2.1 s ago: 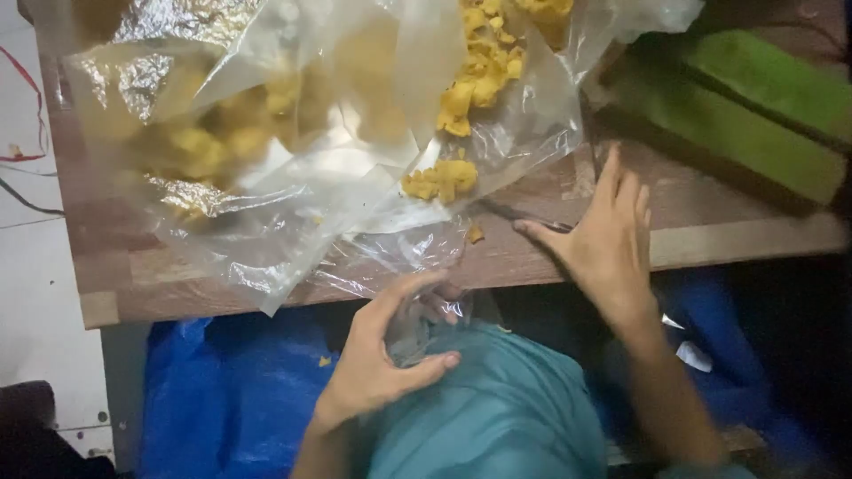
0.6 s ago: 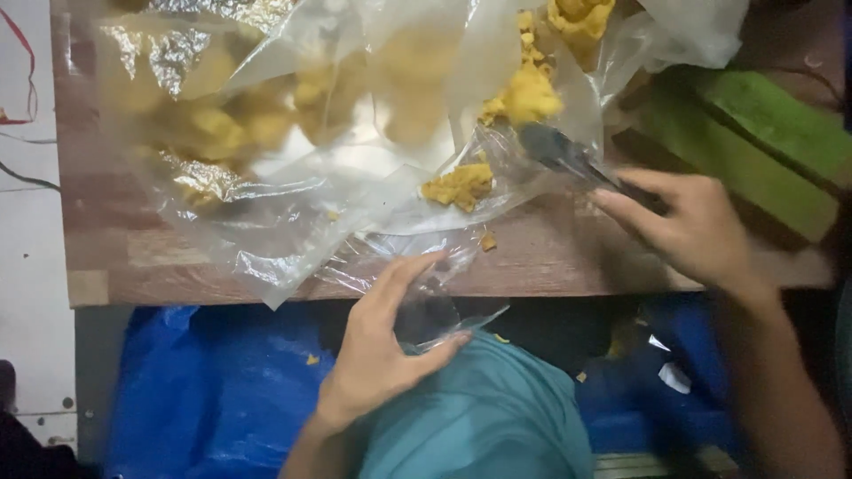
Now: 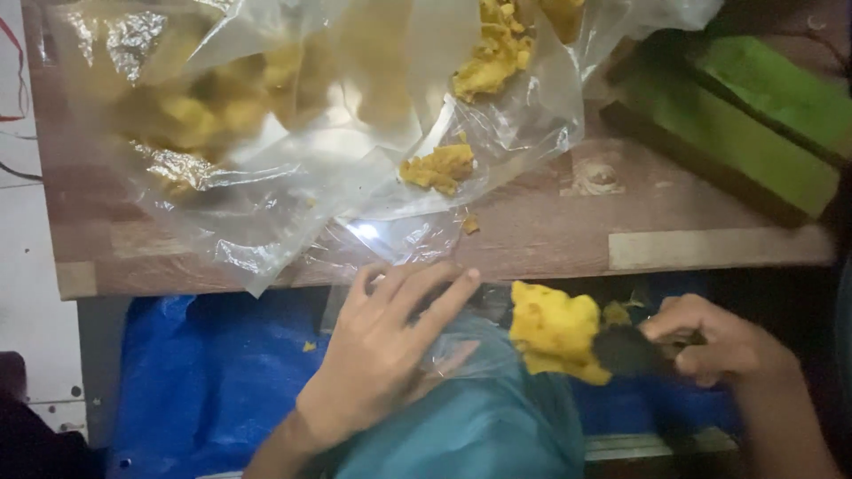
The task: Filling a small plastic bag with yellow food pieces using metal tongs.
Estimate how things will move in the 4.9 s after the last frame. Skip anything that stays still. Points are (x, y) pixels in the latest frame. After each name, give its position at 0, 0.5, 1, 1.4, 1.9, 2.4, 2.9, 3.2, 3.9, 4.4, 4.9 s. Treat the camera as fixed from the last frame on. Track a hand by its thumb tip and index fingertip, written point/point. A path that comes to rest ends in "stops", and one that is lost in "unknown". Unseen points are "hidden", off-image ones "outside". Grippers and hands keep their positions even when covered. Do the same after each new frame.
metal tongs: (639, 349) (579, 341) (584, 311) (535, 305) (552, 301) (635, 206) (567, 144) (527, 107) (570, 162) (588, 144) (648, 139)
small clear plastic bag: (446, 333) (516, 323) (460, 302) (482, 302) (483, 292) (410, 275) (441, 340) (460, 324) (452, 314) (455, 314) (466, 313)
yellow food piece: (556, 333) (501, 322) (512, 284) (448, 270) (453, 264) (390, 282) (453, 354) (454, 337) (441, 323) stops
yellow food piece: hidden hidden hidden hidden hidden hidden hidden hidden hidden (538, 107) (589, 111)
yellow food piece: hidden hidden hidden hidden hidden hidden hidden hidden (465, 123) (465, 144) (465, 144)
left hand: (473, 341)/(473, 270) (530, 341)/(560, 310) (493, 329)/(493, 266) (531, 315)/(542, 302) (508, 295)/(541, 285) (434, 306)/(378, 228) (421, 362)/(454, 289) (458, 363)/(445, 298) (453, 346)/(439, 281) (450, 343)/(448, 286) (459, 339)/(463, 294)
right hand: (677, 365)/(640, 372) (620, 350)/(591, 366) (630, 335)/(590, 343) (558, 329)/(533, 336) (555, 329)/(566, 347) (666, 260)/(688, 201) (472, 96)/(494, 92) (511, 129)/(545, 93) (572, 192)/(591, 156) (605, 179)/(612, 163) (696, 193)/(673, 187)

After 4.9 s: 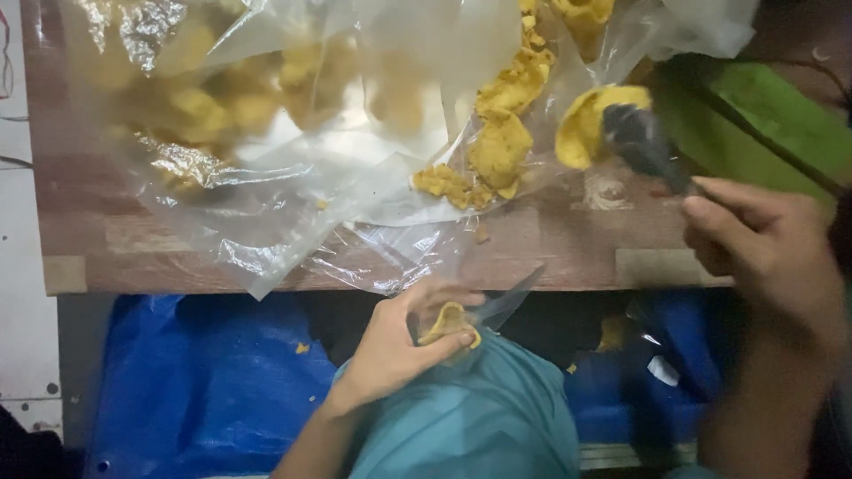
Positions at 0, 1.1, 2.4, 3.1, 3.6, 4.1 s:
metal tongs: (652, 153) (581, 357) (644, 154) (650, 154) (597, 283) (571, 334)
small clear plastic bag: (473, 317) (515, 358) (457, 323) (452, 321) (463, 328) (481, 334)
yellow food piece: (596, 122) (494, 357) (437, 326) (430, 325) (440, 330) hidden
yellow food piece: (499, 150) (499, 150) (499, 150) (530, 152) (484, 286) (439, 337)
left hand: (466, 342)/(470, 297) (481, 386)/(518, 328) (466, 356)/(450, 274) (453, 345)/(451, 288) (473, 364)/(468, 295) (484, 361)/(486, 326)
right hand: (696, 207)/(673, 200) (610, 399)/(600, 357) (675, 175)/(694, 172) (711, 181)/(693, 202) (670, 301)/(659, 305) (601, 361)/(611, 343)

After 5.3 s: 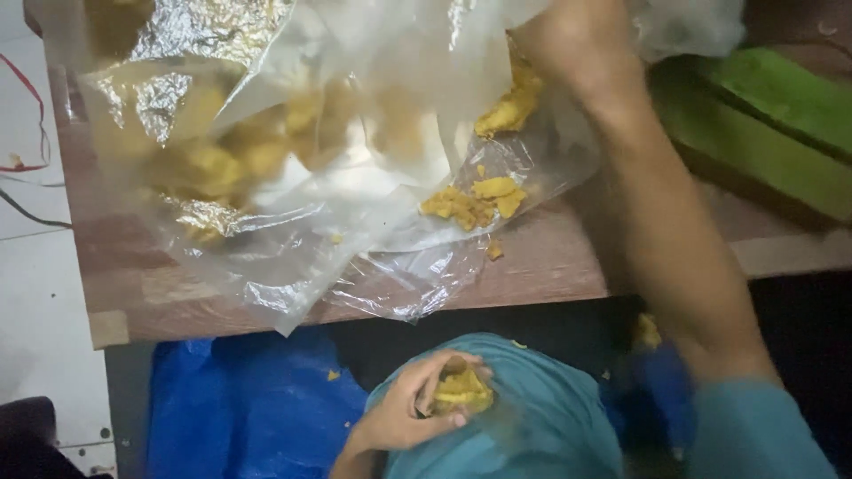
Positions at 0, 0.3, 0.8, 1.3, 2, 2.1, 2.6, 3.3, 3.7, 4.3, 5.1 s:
metal tongs: (561, 107) (555, 46) (605, 142) (560, 150) (587, 152) (507, 157) (473, 147) (568, 184) (628, 233) (564, 258) (540, 293)
small clear plastic bag: (469, 397) (447, 345) (435, 302) (445, 337) (446, 291) (444, 282) (342, 218) (434, 264) (449, 262) (453, 264) (478, 273)
yellow food piece: (462, 390) (435, 353) (419, 311) (417, 343) (426, 296) (416, 287) (337, 214) (413, 270) (435, 263) (444, 269) hidden
yellow food piece: hidden hidden hidden hidden hidden hidden hidden (532, 156) (578, 204) (515, 240) (509, 250)
left hand: (462, 421)/(475, 360) (442, 387)/(441, 312) (431, 344)/(414, 267) (436, 350)/(402, 291) (433, 315)/(415, 258) (420, 306)/(408, 245) (372, 228)/(334, 186) (421, 296)/(404, 236) (434, 289)/(412, 223) (436, 276)/(428, 235) (471, 278)/(466, 248)
right hand: (513, 30)/(548, 14) (568, 69)/(580, 77) (609, 171)/(628, 135) (564, 172)/(585, 138) (577, 185)/(615, 127) (502, 189)/(530, 123) (482, 183)/(502, 111) (612, 223)/(594, 229) (675, 264)/(645, 244) (615, 282)/(581, 278) (585, 324)/(558, 307)

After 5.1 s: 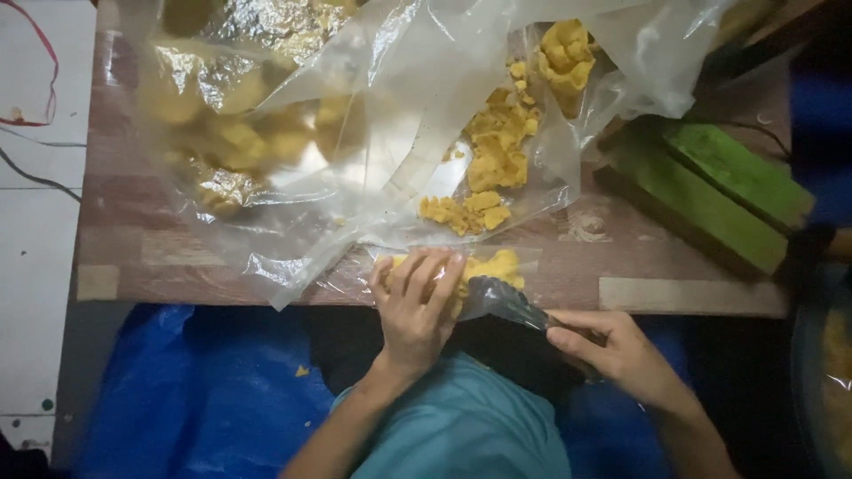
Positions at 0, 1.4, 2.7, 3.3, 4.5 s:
metal tongs: (519, 309) (527, 341) (608, 346) (580, 253) (603, 286)
small clear plastic bag: (469, 282) (475, 326) (432, 308) (469, 336) (482, 302)
yellow food piece: hidden hidden hidden (467, 356) (479, 316)
yellow food piece: (495, 269) (484, 320) hidden (469, 308) (492, 295)
left hand: (461, 288)/(461, 257) (470, 325)/(472, 298) (441, 314)/(446, 294) (437, 286)/(471, 266) (446, 285)/(438, 257)
right hand: (557, 337)/(535, 323) (573, 371)/(548, 372) (648, 398)/(634, 349) (548, 278)/(626, 236) (548, 278)/(575, 268)

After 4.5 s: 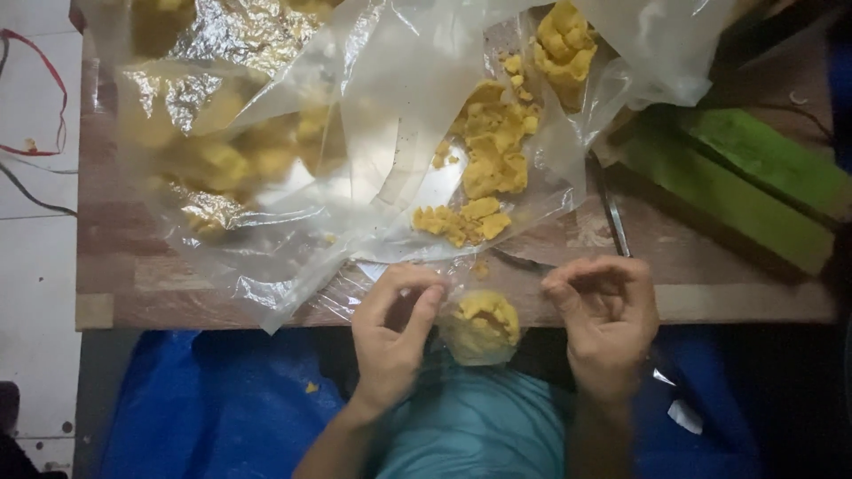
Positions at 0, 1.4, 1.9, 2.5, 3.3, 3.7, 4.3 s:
small clear plastic bag: (479, 317) (572, 290) (835, 292) outside outside outside (806, 338)
yellow food piece: (477, 333) (565, 299) (814, 299) outside outside outside hidden
yellow food piece: (490, 309) (579, 277) outside outside outside outside hidden
left hand: (440, 300)/(430, 270) (523, 269)/(516, 245) (831, 220)/(838, 209) outside outside outside (810, 367)/(833, 353)
right hand: (551, 288)/(580, 276) (634, 273)/(650, 263) outside outside outside outside (787, 365)/(801, 367)

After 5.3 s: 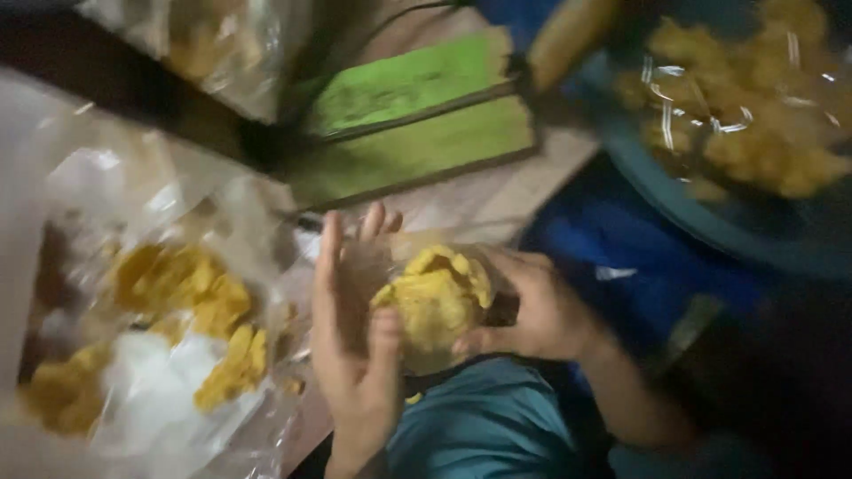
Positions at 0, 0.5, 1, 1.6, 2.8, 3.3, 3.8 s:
small clear plastic bag: (426, 295) (798, 186) hidden hidden hidden hidden hidden
small clear plastic bag: hidden hidden hidden (204, 473) outside outside outside
left hand: (387, 307)/(349, 223) (376, 311)/(358, 246) unknown
right hand: (456, 351)/(452, 252) outside (656, 220)/(649, 192) (228, 462)/(216, 456) (255, 467)/(221, 474) (261, 448)/(206, 470) (225, 468)/(212, 468)

